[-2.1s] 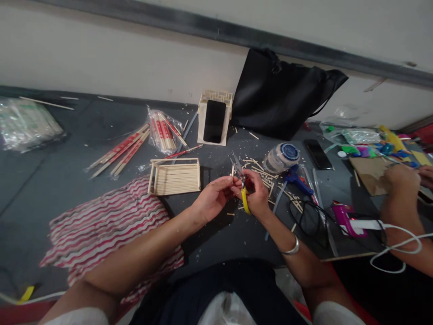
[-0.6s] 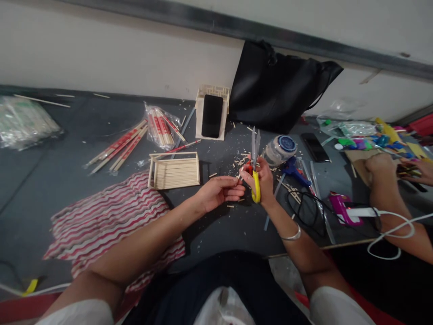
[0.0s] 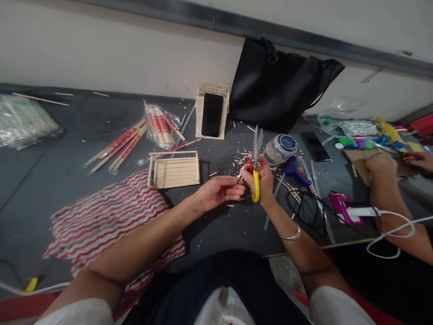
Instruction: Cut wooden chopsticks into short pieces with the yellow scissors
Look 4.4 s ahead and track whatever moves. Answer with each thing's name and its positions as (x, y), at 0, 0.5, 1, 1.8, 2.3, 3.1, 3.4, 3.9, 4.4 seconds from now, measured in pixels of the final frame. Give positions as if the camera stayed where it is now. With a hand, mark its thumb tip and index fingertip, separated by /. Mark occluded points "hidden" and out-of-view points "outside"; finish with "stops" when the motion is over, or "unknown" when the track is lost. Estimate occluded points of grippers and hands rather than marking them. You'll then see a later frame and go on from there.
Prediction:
yellow-handled scissors: (256, 169) (256, 169) (244, 178) (240, 182) (242, 183) (242, 182) (246, 176) (242, 183) (240, 184)
wooden chopstick section: (240, 178) (240, 177) (225, 153) (229, 158) (230, 159) (230, 160) (223, 156) (224, 159) (222, 165)
left hand: (238, 181)/(243, 183) (241, 181)/(242, 185) (227, 159)/(225, 162) (223, 166)/(228, 171) (224, 165)/(224, 173) (228, 165)/(227, 173) (229, 160)/(225, 165) (229, 161)/(225, 165) (230, 168)/(226, 171)
right hand: (239, 170)/(248, 158) (241, 170)/(249, 158) (232, 178)/(233, 167) (229, 183)/(229, 173) (230, 184)/(228, 174) (232, 182)/(228, 179) (236, 176)/(234, 174) (235, 181)/(231, 171) (233, 183)/(229, 173)

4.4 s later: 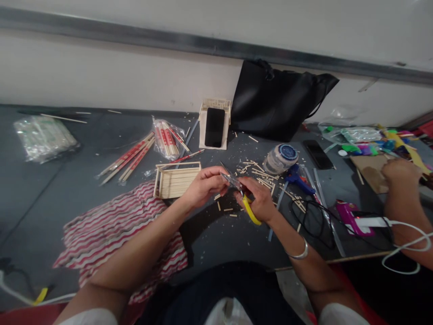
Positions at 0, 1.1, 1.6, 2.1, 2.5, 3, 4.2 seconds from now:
yellow-handled scissors: (242, 193) (256, 166) (244, 175) (238, 182) (238, 182) (235, 179) (235, 180)
wooden chopstick section: (224, 176) (228, 176) (221, 164) (218, 164) stops
left hand: (232, 179)/(228, 181) (222, 177)/(226, 173) (225, 166)/(219, 166) (220, 169)/(214, 165) stops
right hand: (235, 193)/(231, 183) (237, 172)/(238, 161) (235, 177)/(231, 165) (234, 180)/(227, 171) (234, 180)/(227, 172) (236, 180)/(226, 171) (237, 180)/(227, 168)

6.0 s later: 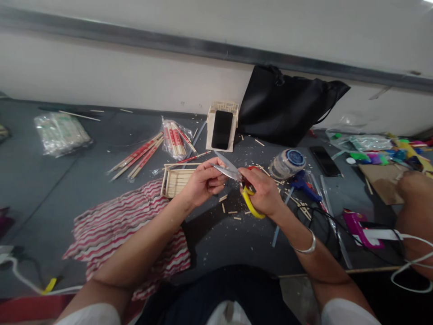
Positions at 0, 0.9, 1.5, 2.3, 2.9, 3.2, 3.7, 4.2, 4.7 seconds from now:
yellow-handled scissors: (242, 183) (243, 182) (259, 170) (253, 171) (251, 172) (251, 172) (254, 169) (256, 168) (256, 165)
wooden chopstick section: (224, 169) (225, 170) (239, 178) (236, 181) (236, 181) (236, 181) (234, 180) (236, 180) hidden
left hand: (227, 174)/(217, 172) (229, 170)/(217, 173) (245, 177)/(237, 186) (246, 182)/(243, 188) (245, 188)/(241, 193) (246, 188)/(242, 193) (239, 187)/(240, 188) (244, 186)/(242, 190) (218, 191)/(220, 193)
right hand: (243, 184)/(234, 173) (244, 182)/(236, 177) (241, 177)/(244, 164) (240, 180)/(240, 166) (237, 181)/(238, 168) (238, 182)/(238, 167) (240, 176)/(242, 164) (241, 174)/(244, 162) (245, 170)/(247, 160)

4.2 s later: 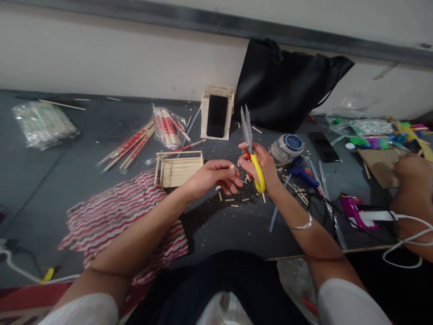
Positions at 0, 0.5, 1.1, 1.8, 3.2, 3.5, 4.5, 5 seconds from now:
wooden chopstick section: (232, 167) hidden hidden hidden (232, 163) (233, 164) (232, 161) (229, 156)
short wooden stick piece: (220, 196) (220, 196) (220, 196) hidden (234, 166) (234, 166) (233, 161) (230, 157)
left hand: (240, 172)/(238, 177) (215, 180)/(216, 182) (213, 180)/(217, 181) (224, 197)/(226, 201) (236, 163)/(238, 172) (235, 167)/(240, 173) (238, 165)/(238, 171) (236, 160)/(235, 166)

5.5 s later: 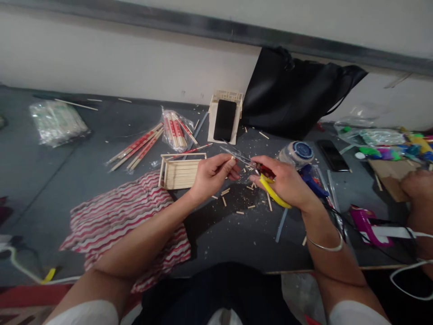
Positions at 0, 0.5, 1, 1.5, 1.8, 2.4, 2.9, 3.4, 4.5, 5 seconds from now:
yellow-handled scissors: (258, 173) (255, 171) (253, 173) (253, 174) (253, 173) (284, 153) (307, 141) (299, 145) (286, 150) (285, 150)
left hand: (241, 159)/(238, 168) (233, 162)/(236, 172) (231, 163)/(235, 171) (229, 164)/(234, 169) (229, 163)/(233, 169) (233, 166)/(234, 167) (223, 180)/(219, 185) (219, 173)/(216, 177) (226, 188)/(222, 191) (225, 185)/(221, 188)
right hand: (250, 177)/(246, 165) (253, 175)/(246, 167) (252, 175)/(245, 166) (255, 178)/(244, 170) (257, 176)/(244, 169) (275, 157)/(273, 147) (286, 153)/(290, 140) (282, 155)/(284, 143) (275, 160)/(275, 146) (272, 159)/(272, 146)

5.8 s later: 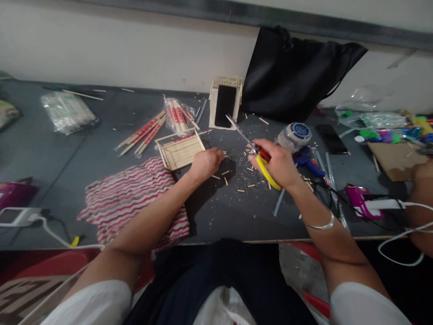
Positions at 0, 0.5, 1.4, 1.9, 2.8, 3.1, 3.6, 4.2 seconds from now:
yellow-handled scissors: (256, 153) (271, 159) (270, 160) (272, 160) (275, 158) (275, 157) (275, 158) (256, 162)
short wooden stick piece: hidden (226, 181) (226, 181) (228, 183) (216, 178) (216, 178) (219, 177) (235, 158)
left hand: (221, 156)/(220, 161) (228, 126)/(224, 132) (224, 170)/(223, 174) (227, 178)/(223, 183) (219, 163)/(220, 168) (213, 166)/(211, 172) (210, 173)/(211, 177) (233, 160)/(231, 169)
right hand: (250, 158)/(248, 147) (255, 160)/(258, 154) (255, 165)/(258, 156) (256, 163)/(259, 156) (259, 159)/(262, 154) (260, 160)/(263, 153) (258, 161)/(260, 154) (258, 168)/(252, 157)

